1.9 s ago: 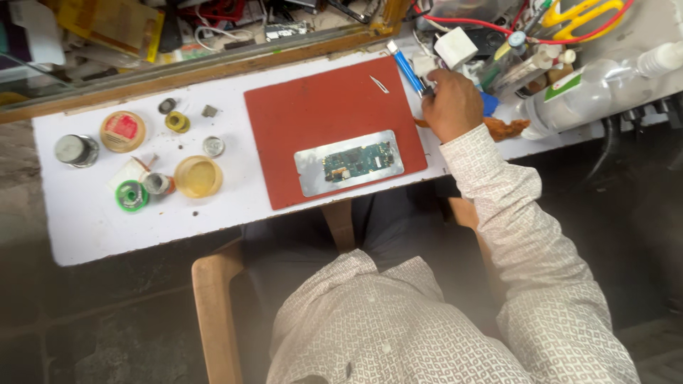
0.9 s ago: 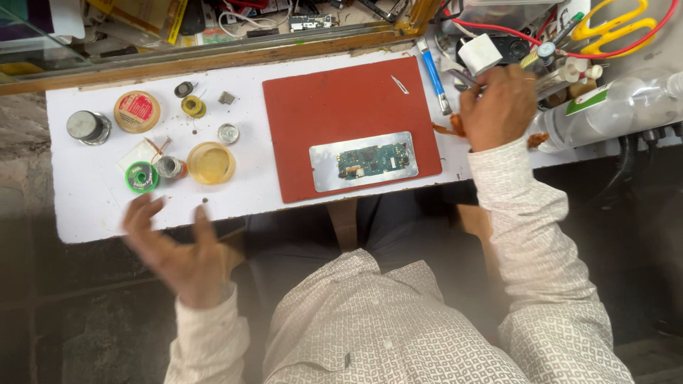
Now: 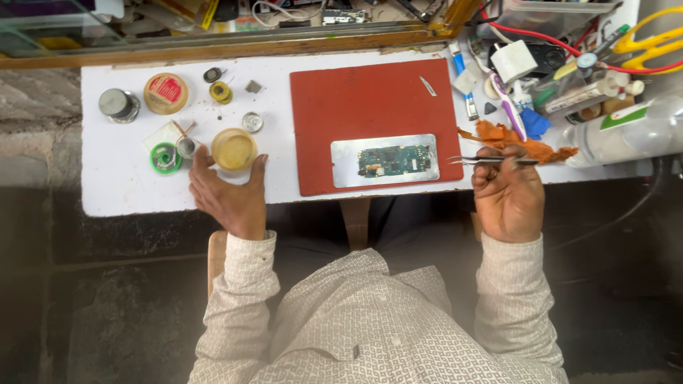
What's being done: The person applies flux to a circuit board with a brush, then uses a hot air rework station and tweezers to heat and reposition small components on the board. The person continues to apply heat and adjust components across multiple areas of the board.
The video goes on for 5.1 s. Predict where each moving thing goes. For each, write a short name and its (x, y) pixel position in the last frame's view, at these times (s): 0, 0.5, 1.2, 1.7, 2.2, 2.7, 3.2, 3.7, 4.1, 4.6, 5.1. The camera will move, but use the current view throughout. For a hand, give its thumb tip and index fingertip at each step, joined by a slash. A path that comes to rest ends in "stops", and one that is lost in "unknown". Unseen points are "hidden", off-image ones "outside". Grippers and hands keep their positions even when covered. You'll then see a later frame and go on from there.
curved metal tweezers: (495, 160) (431, 183) (405, 175) (403, 159) (442, 153) (431, 161) (400, 183) (394, 184) (404, 179) (412, 176) (480, 164)
round yellow open flux tub: (234, 149) (292, 147) (355, 171) (359, 170) (345, 165) (324, 163) (354, 171) (352, 170) (356, 173) (352, 172) (263, 155)
left hand: (266, 160)/(203, 149) (318, 164)/(261, 131) (367, 199)/(339, 143) (365, 195)/(350, 151) (355, 187)/(328, 144) (338, 184)/(304, 142) (365, 198)/(337, 146) (362, 198)/(339, 144) (363, 203)/(344, 147) (361, 199)/(336, 145) (285, 176)/(241, 141)
right hand: (513, 160)/(508, 155) (425, 192)/(427, 176) (387, 177)/(397, 167) (386, 164)/(396, 153) (432, 156)/(439, 145) (435, 163)/(436, 154) (388, 188)/(398, 175) (390, 189)/(399, 181) (394, 187)/(403, 175) (405, 182)/(416, 170) (490, 170)/(488, 160)

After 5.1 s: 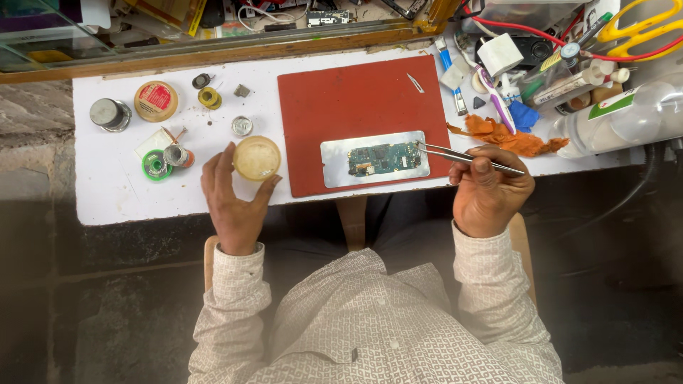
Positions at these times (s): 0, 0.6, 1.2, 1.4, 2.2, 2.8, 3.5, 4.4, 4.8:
curved metal tweezers: (471, 159) (400, 195) (376, 191) (381, 187) (500, 181) outside outside outside (467, 245)
round yellow open flux tub: (256, 158) (325, 172) (348, 178) (347, 178) (276, 161) (245, 160) stops
black hot air gun with hose: hidden hidden hidden hidden hidden outside outside outside (295, 185)
left hand: (279, 179)/(234, 146) (338, 198)/(302, 153) (359, 205)/(329, 156) (358, 204)/(328, 155) (294, 183)/(252, 152) (242, 188)/(194, 163) (231, 191)/(192, 176) (332, 214)/(315, 204) (364, 214)/(384, 202)
right hand: (481, 164)/(479, 154) (391, 204)/(398, 188) (371, 200)/(377, 183) (375, 196)/(384, 181) (508, 180)/(509, 175) outside outside outside (400, 227)/(447, 254)

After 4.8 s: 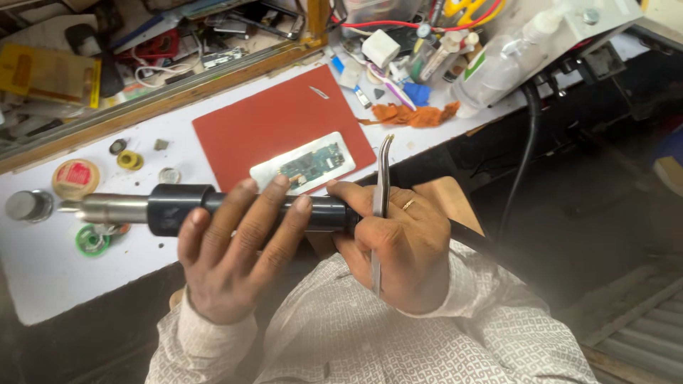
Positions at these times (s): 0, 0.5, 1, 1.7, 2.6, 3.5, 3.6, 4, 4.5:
curved metal tweezers: (380, 213) (481, 307) (541, 228) (417, 149) (441, 132) (408, 151) (407, 151) (419, 151) (442, 150)
black hot air gun with hose: (213, 210) (111, 169) outside (208, 219) (242, 218) (248, 219) (249, 220) (211, 238) (90, 340)
left hand: (301, 219)/(309, 201) (158, 159)/(148, 154) (41, 314)/outside (112, 353)/(178, 236) (160, 322)/(233, 226) (174, 323)/(245, 230) (171, 327)/(243, 233) (231, 273)/(197, 292) (134, 374)/outside
right hand: (325, 218)/(360, 226) (481, 372)/(484, 342) (604, 282)/(554, 255) (429, 165)/(426, 137) (452, 131)/(445, 124) (401, 156)/(403, 138) (401, 156)/(402, 139) (418, 157)/(413, 140) (444, 153)/(443, 142)

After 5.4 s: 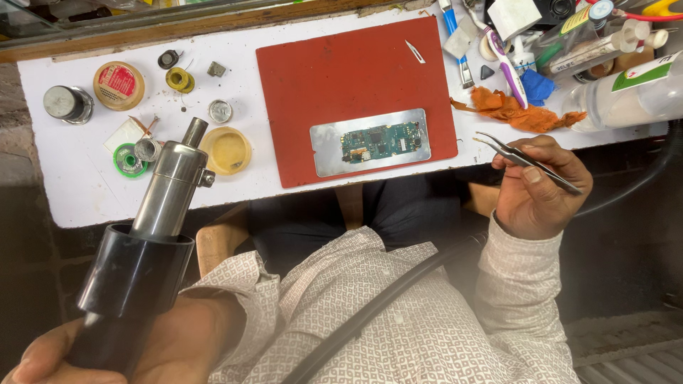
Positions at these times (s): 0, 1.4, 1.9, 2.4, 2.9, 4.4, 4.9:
curved metal tweezers: (529, 162) outside (519, 166) (456, 158) (450, 153) (442, 155) (442, 155)
black hot air gun with hose: (133, 283) (170, 225) (270, 220) (314, 199) (321, 196) (317, 197) (314, 190)
left hand: outside/(124, 365) (109, 327)/(136, 295) (217, 338)/(217, 278) (322, 213)/(306, 223) (325, 224)/(319, 223) (249, 282)/(307, 217) (279, 240)/(305, 201)
right hand: (527, 169)/(531, 152) outside (510, 164)/(508, 148) (433, 159)/(438, 145) (425, 156)/(429, 143) stops

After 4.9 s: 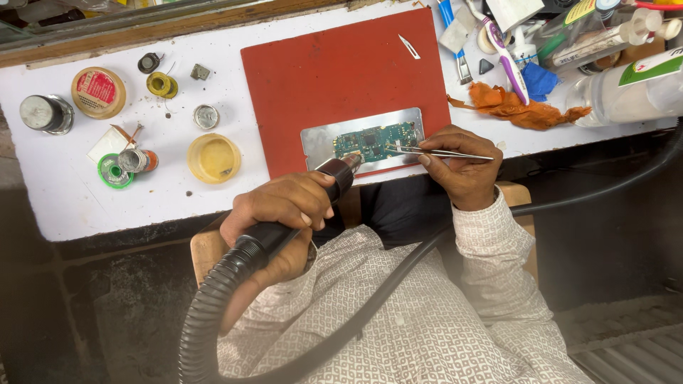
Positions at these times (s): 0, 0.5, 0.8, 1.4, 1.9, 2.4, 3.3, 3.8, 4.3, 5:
black hot air gun with hose: (304, 204) (306, 203) (308, 204) (305, 201) (305, 202) (306, 201) (311, 198) (310, 199) (310, 199) (274, 218)
left hand: (267, 260)/(295, 214) (299, 234)/(303, 210) (315, 221)/(305, 212) (322, 226)/(315, 198) (256, 278)/(298, 214) (303, 233)/(307, 205) (245, 286)/(305, 210) (313, 224)/(309, 205) (247, 287)/(301, 216) (296, 276)/(243, 275)

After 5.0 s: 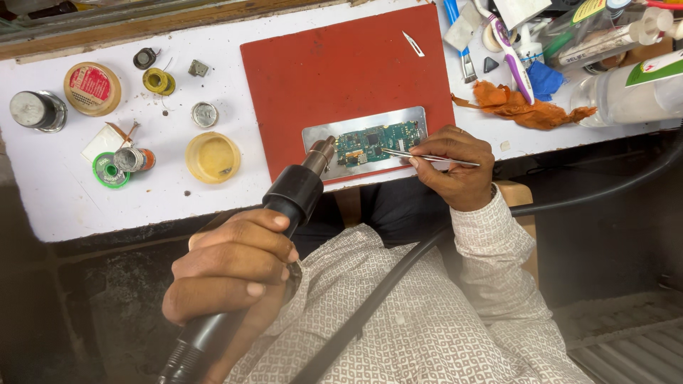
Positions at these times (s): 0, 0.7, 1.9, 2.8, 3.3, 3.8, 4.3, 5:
curved metal tweezers: (430, 158) (430, 158) (431, 165) (452, 169) (448, 168) (446, 170) (439, 169) (431, 170)
black hot air gun with hose: (277, 221) (280, 219) (285, 209) (298, 213) (297, 208) (283, 218) (291, 219) (296, 223)
left hand: (300, 280)/(245, 280) (298, 306)/(254, 280) (307, 265)/(260, 263) (295, 276)/(280, 271) (279, 287)/(278, 274) (275, 298)/(256, 287) (281, 302)/(269, 287) (292, 305)/(275, 289)
right hand: (415, 159)/(416, 148) (414, 160)/(415, 148) (414, 165)/(415, 154) (430, 167)/(435, 156) (427, 168)/(431, 155) (422, 169)/(426, 159) (416, 172)/(421, 162) (409, 170)/(413, 163)

